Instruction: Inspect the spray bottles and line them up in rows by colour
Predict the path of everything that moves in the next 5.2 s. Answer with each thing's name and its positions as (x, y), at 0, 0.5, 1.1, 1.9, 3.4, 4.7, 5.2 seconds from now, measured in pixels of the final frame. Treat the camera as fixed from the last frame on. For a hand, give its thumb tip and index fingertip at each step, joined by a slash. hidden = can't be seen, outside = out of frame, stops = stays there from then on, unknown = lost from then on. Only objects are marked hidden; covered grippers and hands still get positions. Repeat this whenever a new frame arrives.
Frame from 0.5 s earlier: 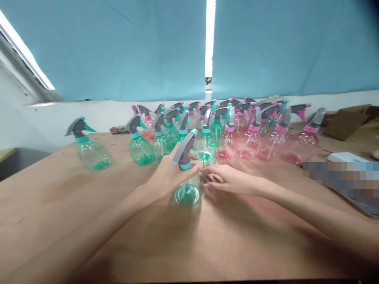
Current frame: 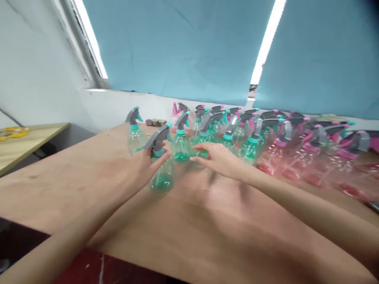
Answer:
green spray bottle with grey trigger head: (160, 162) (153, 146) (154, 144) (157, 141) (164, 134) stops
green spray bottle with grey trigger head: (181, 141) (181, 141) (179, 144) (177, 150) (249, 183) stops
left hand: (170, 152)/(165, 146) (159, 137)/(155, 132) unknown
right hand: (193, 159)/(192, 151) (176, 144)/(186, 133) (172, 140)/(182, 135) (169, 148)/(179, 144) (261, 203)/(250, 184) (258, 200)/(247, 179) (258, 199)/(247, 179)

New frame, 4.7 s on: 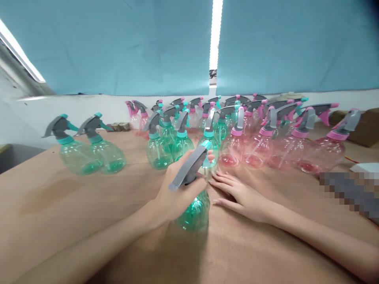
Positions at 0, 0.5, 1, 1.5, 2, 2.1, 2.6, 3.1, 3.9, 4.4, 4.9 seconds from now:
left hand: (202, 178)/(211, 162) (205, 177)/(214, 158) (204, 177)/(207, 170) (207, 174)/(204, 171) (207, 176)/(211, 165) (206, 176)/(211, 165) (204, 176)/(207, 171) (206, 176)/(213, 156) (210, 176)/(211, 153) (210, 179)/(214, 155) (208, 181)/(212, 159)

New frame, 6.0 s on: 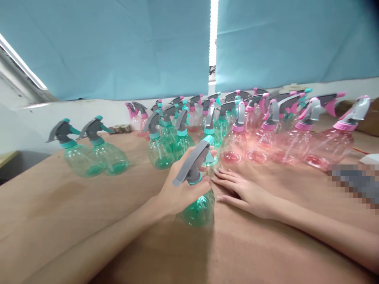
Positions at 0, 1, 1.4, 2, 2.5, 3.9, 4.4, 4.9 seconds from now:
left hand: (210, 177)/(213, 148) (211, 177)/(213, 148) (211, 177)/(215, 155) (207, 178)/(213, 163) (206, 179)/(211, 167) (209, 177)/(213, 155) (209, 176)/(213, 155) (208, 176)/(213, 158)

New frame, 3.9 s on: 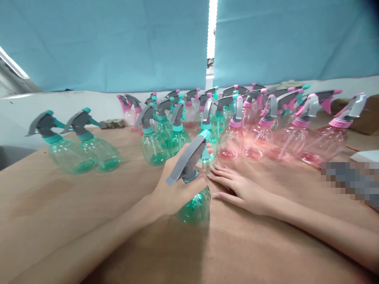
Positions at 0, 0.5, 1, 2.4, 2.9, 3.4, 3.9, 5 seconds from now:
green spray bottle with grey trigger head: (192, 187) (192, 187) (192, 187) (192, 187) (163, 200) (115, 166) (125, 150) (124, 143)
green spray bottle with grey trigger head: (152, 140) (152, 140) (152, 140) (152, 140) (152, 140) (152, 140) (151, 144) (150, 159)
left hand: (204, 174)/(209, 151) (205, 174)/(209, 152) (204, 173)/(208, 155) (205, 169)/(207, 144) (171, 185)/(171, 164) (113, 151)/(114, 144) (129, 136)/(128, 134) (109, 158)/(96, 139)
right hand: (216, 197)/(208, 176) (216, 198)/(208, 175) (217, 198)/(207, 176) (216, 197)/(207, 175) (205, 192)/(197, 183) (146, 151)/(155, 132) (137, 143)/(154, 134) (135, 160)/(153, 154)

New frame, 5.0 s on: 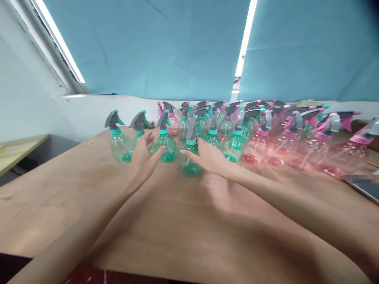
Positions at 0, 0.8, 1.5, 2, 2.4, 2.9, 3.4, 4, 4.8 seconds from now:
green spray bottle with grey trigger head: (191, 152) (246, 184) (235, 171) (237, 171) (238, 171) (237, 170) (235, 171) stops
left hand: (165, 147)/(154, 131) (267, 160)/(263, 147) (246, 153)/(247, 143) (248, 156)/(251, 145) (247, 158)/(253, 147) (246, 159)/(251, 149) (243, 157)/(247, 151) (243, 158)/(251, 148) (244, 157)/(247, 145)
right hand: (183, 150)/(193, 149) (247, 200)/(242, 174) (249, 189)/(240, 174) (250, 189)/(240, 174) stops

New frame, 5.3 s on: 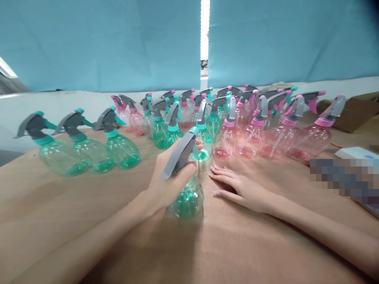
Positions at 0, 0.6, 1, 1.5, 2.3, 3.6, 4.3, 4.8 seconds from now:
left hand: (195, 165)/(204, 147) (194, 163)/(203, 146) (194, 164)/(203, 145) (194, 163)/(203, 147) (191, 166)/(193, 164) (195, 165)/(203, 145) (196, 164)/(203, 145) (196, 163)/(199, 153)

